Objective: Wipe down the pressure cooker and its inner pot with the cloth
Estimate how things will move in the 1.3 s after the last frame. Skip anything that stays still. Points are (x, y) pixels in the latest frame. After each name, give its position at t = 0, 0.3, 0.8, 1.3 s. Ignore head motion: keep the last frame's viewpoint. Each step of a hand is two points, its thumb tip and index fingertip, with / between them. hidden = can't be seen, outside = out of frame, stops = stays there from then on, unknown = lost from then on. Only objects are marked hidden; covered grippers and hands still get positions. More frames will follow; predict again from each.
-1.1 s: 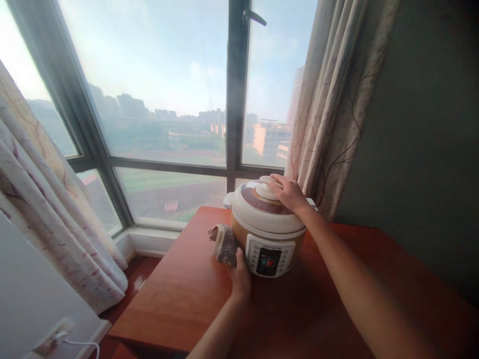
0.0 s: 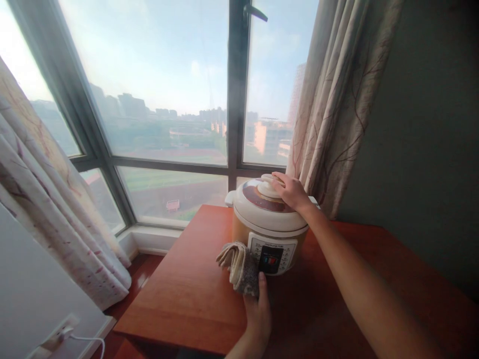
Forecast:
gray patterned cloth: (241, 268) (249, 244) (236, 183) (231, 187)
left hand: (261, 277)/(252, 266) (269, 267)/(265, 246) (240, 194)/(242, 196) (239, 195)/(240, 197)

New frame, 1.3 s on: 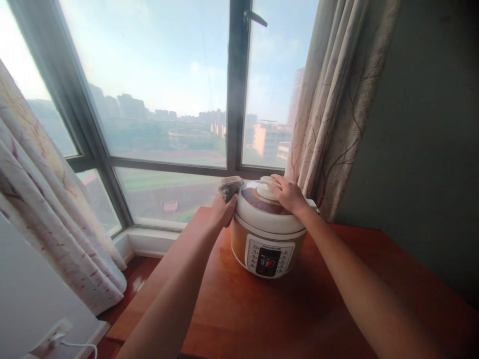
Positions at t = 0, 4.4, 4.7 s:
gray patterned cloth: (230, 188) (223, 220) (221, 234)
left hand: (237, 197)/(238, 199) (224, 207)/(230, 209) (224, 234)/(226, 229)

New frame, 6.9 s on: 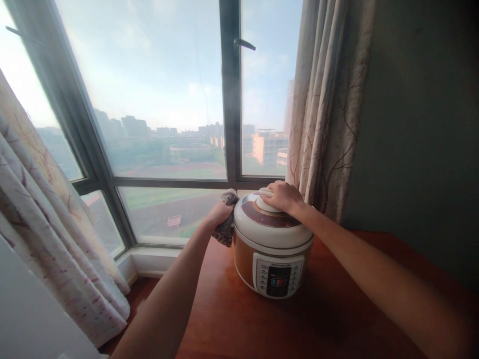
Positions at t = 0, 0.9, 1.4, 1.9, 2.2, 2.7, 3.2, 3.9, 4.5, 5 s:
white and brown cooker lid: (271, 215) (315, 196) (359, 225) (387, 246) (397, 266) (376, 291) (370, 293) stops
right hand: (261, 195)/(269, 193) (303, 173)/(308, 167) (343, 197)/(348, 189) (372, 212)/(377, 206) (377, 228)/(382, 224) (365, 260)/(365, 252) (358, 265)/(360, 256) (358, 264)/(361, 256) (361, 265)/(361, 256) (362, 264)/(362, 250)

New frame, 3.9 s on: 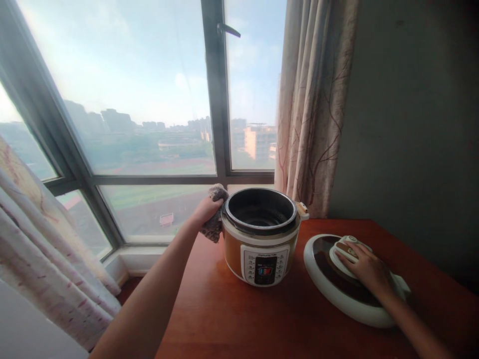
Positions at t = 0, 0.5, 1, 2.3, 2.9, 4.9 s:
gray patterned cloth: (214, 214) (214, 215) hidden (227, 199) (228, 197) (226, 152)
metal inner pot with black interior: (260, 209) (260, 209) (260, 209) (261, 211) (260, 206) (262, 172)
white and gold pressure cooker body: (261, 245) (261, 245) (261, 245) (257, 245) (256, 246) (260, 207)
right hand: (340, 250)/(343, 243) (343, 252)/(344, 244) (344, 251)/(345, 238) (290, 210)/(291, 212) (291, 206)/(290, 210) (293, 166)/(291, 169)

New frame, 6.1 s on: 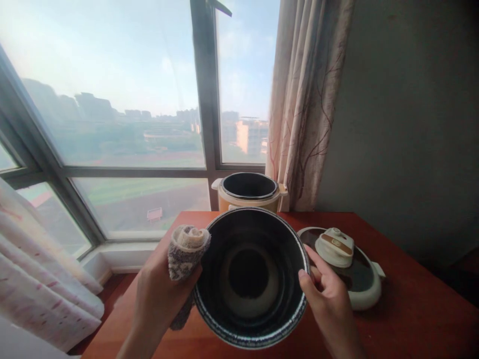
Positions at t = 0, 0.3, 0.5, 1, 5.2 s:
gray patterned cloth: (186, 259) (195, 269) (198, 268) (199, 265) (209, 233)
metal inner pot with black interior: (251, 277) (249, 286) (250, 286) (250, 284) (247, 303)
left hand: (195, 259)/(189, 241) (198, 273)/(197, 270) (200, 272)/(199, 269) (202, 269)/(203, 263) unknown
right hand: (297, 270)/(300, 246) (291, 282)/(292, 259) (289, 281)/(292, 260) (288, 274)/(290, 257) (191, 181)/(184, 197)

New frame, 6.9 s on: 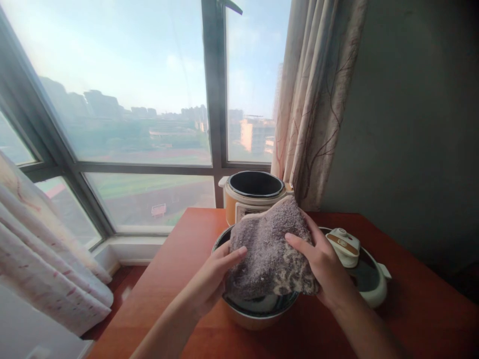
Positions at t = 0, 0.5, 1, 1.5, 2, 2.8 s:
gray patterned cloth: (271, 253) (290, 296) (285, 303) (274, 312) (273, 310) (279, 307)
metal inner pot with black interior: (256, 297) (256, 297) (256, 297) (255, 267) stops
left hand: (245, 243)/(253, 236) (269, 258)/(269, 253) (267, 268)/(266, 256) (251, 298)/(246, 312) (245, 316)/(246, 318) (233, 314)/(241, 306)

